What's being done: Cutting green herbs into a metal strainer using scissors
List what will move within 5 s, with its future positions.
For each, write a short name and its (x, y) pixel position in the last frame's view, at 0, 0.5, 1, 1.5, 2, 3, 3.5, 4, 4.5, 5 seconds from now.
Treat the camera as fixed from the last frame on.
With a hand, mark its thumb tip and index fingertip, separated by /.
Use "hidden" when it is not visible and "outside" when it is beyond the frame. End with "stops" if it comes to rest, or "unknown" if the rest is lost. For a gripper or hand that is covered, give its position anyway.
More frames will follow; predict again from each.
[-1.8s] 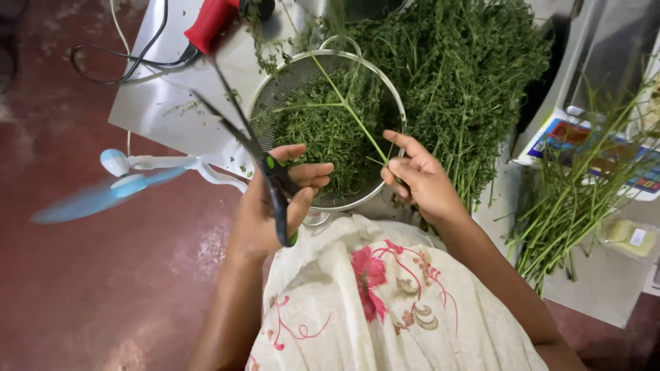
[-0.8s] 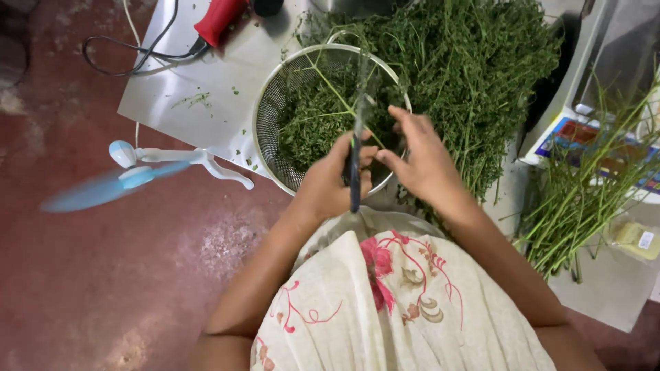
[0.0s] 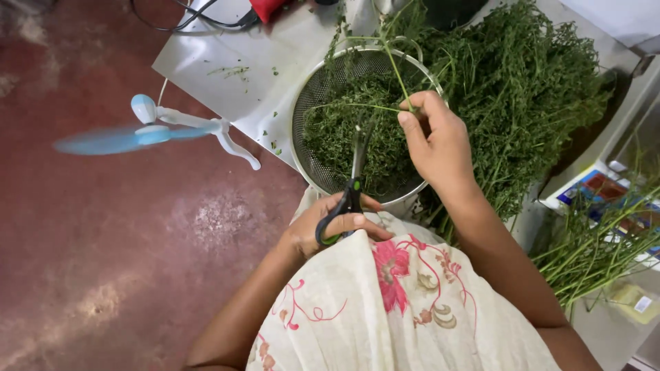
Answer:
black and green scissors: (355, 185) (371, 167) (367, 172) (362, 176) (379, 191) (373, 163) (368, 152) (368, 149) (386, 166) (379, 156)
thin branching herb sprig: (394, 68) (387, 82) (382, 87) (394, 81) (454, 58) (416, 77) (391, 106) (401, 115) (408, 117) (423, 123)
left hand: (365, 216)/(380, 204) (384, 201)/(396, 185) (376, 209)/(390, 193) (370, 207)/(383, 195) (379, 236)/(412, 206) (383, 203)/(402, 181) (369, 195)/(405, 171) (371, 189)/(399, 173) (378, 209)/(421, 195) (381, 192)/(405, 184)
right hand: (403, 115)/(402, 107) (405, 139)/(404, 141) (405, 142)/(404, 142) (425, 132)/(422, 108) (461, 113)/(448, 101) (444, 136)/(436, 126) (431, 151)/(426, 142) (440, 162)/(434, 154) (456, 171)/(444, 159) (470, 180)/(460, 167)

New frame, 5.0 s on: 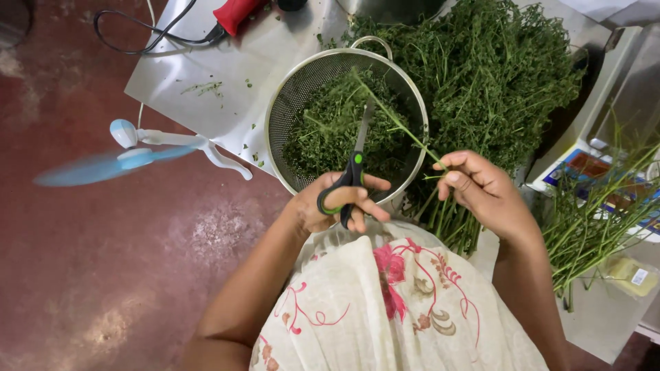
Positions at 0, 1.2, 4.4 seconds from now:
black and green scissors: (357, 160) (356, 169) (360, 134)
thin branching herb sprig: (397, 122) (432, 158) hidden
left hand: (362, 196)/(386, 185) (348, 207)/(372, 196) (379, 165)/(381, 153)
right hand: (450, 174)/(439, 163) (525, 179)/(498, 163) unknown

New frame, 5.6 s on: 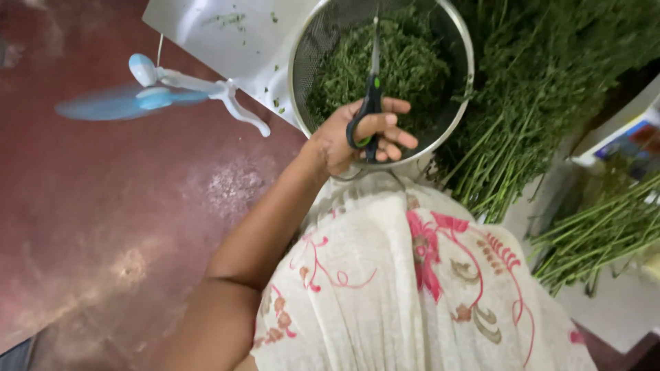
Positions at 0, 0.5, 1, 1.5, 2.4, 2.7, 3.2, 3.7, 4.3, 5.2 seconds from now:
black and green scissors: (374, 82) (361, 93) (371, 78) (363, 66) (438, 99) (418, 83) (416, 76) (517, 156) (503, 144) (526, 108)
large leafy herb stalk: hidden hidden hidden hidden hidden hidden (622, 87) (577, 69) (624, 58) outside
left hand: (398, 119)/(411, 106) (380, 116)/(396, 103) (379, 116)/(394, 111) (374, 104)/(387, 98) (445, 147)/(449, 100) (427, 130)/(431, 91) (429, 125)/(433, 91) (488, 190)/(513, 146) (487, 184)/(502, 148) (514, 152)/(534, 113)

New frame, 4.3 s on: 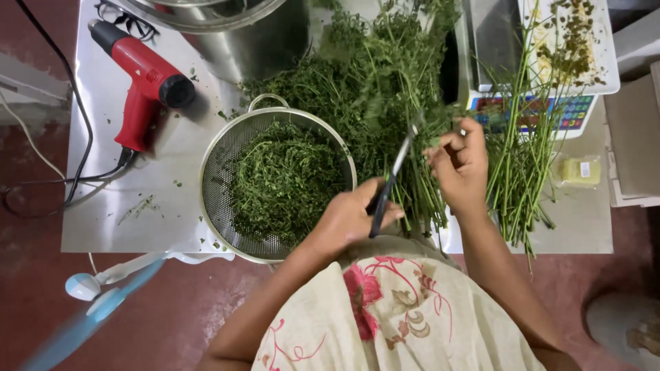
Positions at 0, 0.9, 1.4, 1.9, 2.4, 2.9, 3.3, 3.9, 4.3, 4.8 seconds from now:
black and green scissors: (391, 180) (387, 148) (311, 123) (272, 134) (206, 154) (324, 160) (251, 148) (273, 233) (293, 251) (269, 265)
large leafy herb stalk: (418, 88) (452, 68) (360, 101) (315, 101) (314, 106) (321, 118) (321, 119) (307, 113) (312, 110) (262, 100)
left hand: (401, 216)/(394, 182) (402, 181)/(396, 146) (353, 157)/(333, 122) (309, 158)/(286, 136) (250, 175)/(229, 151) (336, 193)/(315, 158) (284, 177)/(264, 154) (298, 280)/(296, 237) (301, 294)/(302, 240) (282, 309)/(281, 253)
right hand: (435, 150)/(456, 124) (463, 138)/(492, 121) (372, 176)/(372, 167) (331, 180)/(331, 168) (329, 180)/(319, 166) (335, 184)/(344, 196) (334, 176)/(339, 146) (320, 177)/(322, 151) (325, 172)/(328, 154) (287, 181)/(281, 148)

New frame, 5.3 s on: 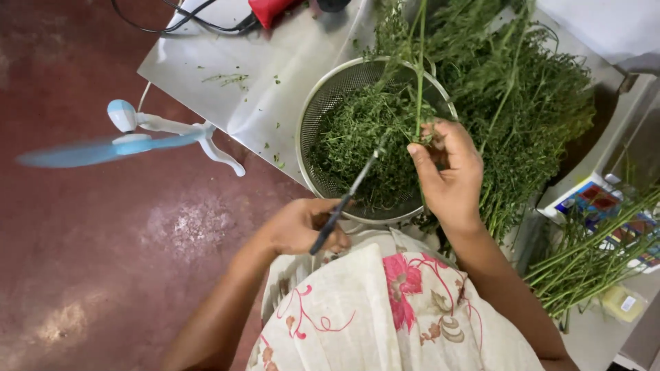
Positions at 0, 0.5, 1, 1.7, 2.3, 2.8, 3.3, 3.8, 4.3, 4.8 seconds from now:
black and green scissors: (345, 200) (360, 205) (364, 202) (370, 188) (361, 190) (365, 193) (380, 175) (358, 166) (362, 182) (354, 176)
large leafy herb stalk: (422, 52) (452, 60) (399, 86) (366, 121) (431, 103) (420, 124) (417, 151) (460, 164) (453, 176) (468, 147)
left hand: (336, 243)/(351, 203) (350, 245)/(369, 219) (353, 244)/(371, 220) (358, 226)/(376, 208) (354, 231)/(371, 205) (356, 232)/(380, 207) (374, 214)/(399, 197) (356, 202)/(389, 188) (359, 220)/(389, 204) (355, 212)/(376, 191)
right hand: (416, 144)/(426, 128) (423, 150)/(436, 134) (407, 164)/(414, 146) (394, 176)/(395, 161) (428, 158)/(436, 143) (452, 168)/(455, 153) (460, 188)/(457, 175) (516, 199)/(506, 185) (459, 142)/(454, 128) (573, 131)/(572, 113)

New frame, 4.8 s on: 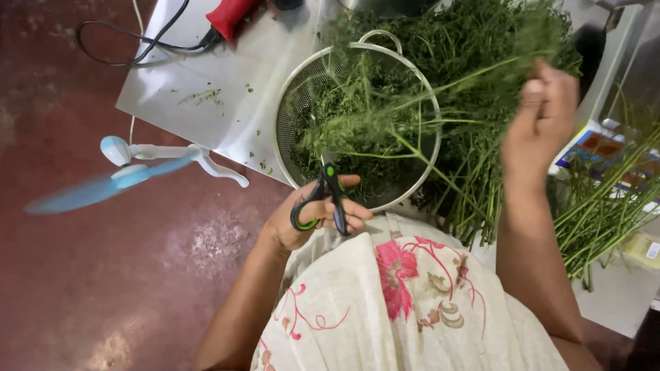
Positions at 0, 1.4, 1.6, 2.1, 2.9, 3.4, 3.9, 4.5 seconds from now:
black and green scissors: (329, 171) (311, 185) (318, 210) (342, 203) (364, 167) (354, 177) (347, 171) (345, 161)
large leafy herb stalk: (438, 122) (434, 109) (433, 103) (424, 100) (407, 119) (419, 109) stops
left hand: (334, 207)/(356, 182) (295, 217)/(342, 205) (303, 241)/(339, 230) (331, 233)/(362, 221) (354, 208)/(389, 184) (351, 216)/(376, 185) (344, 215)/(377, 178) (340, 201)/(364, 173)
right hand: (538, 85)/(537, 66) (438, 122)/(431, 119) (435, 116)/(428, 114) (422, 117)/(416, 113) (404, 135)/(399, 132) (419, 123)/(414, 121) stops

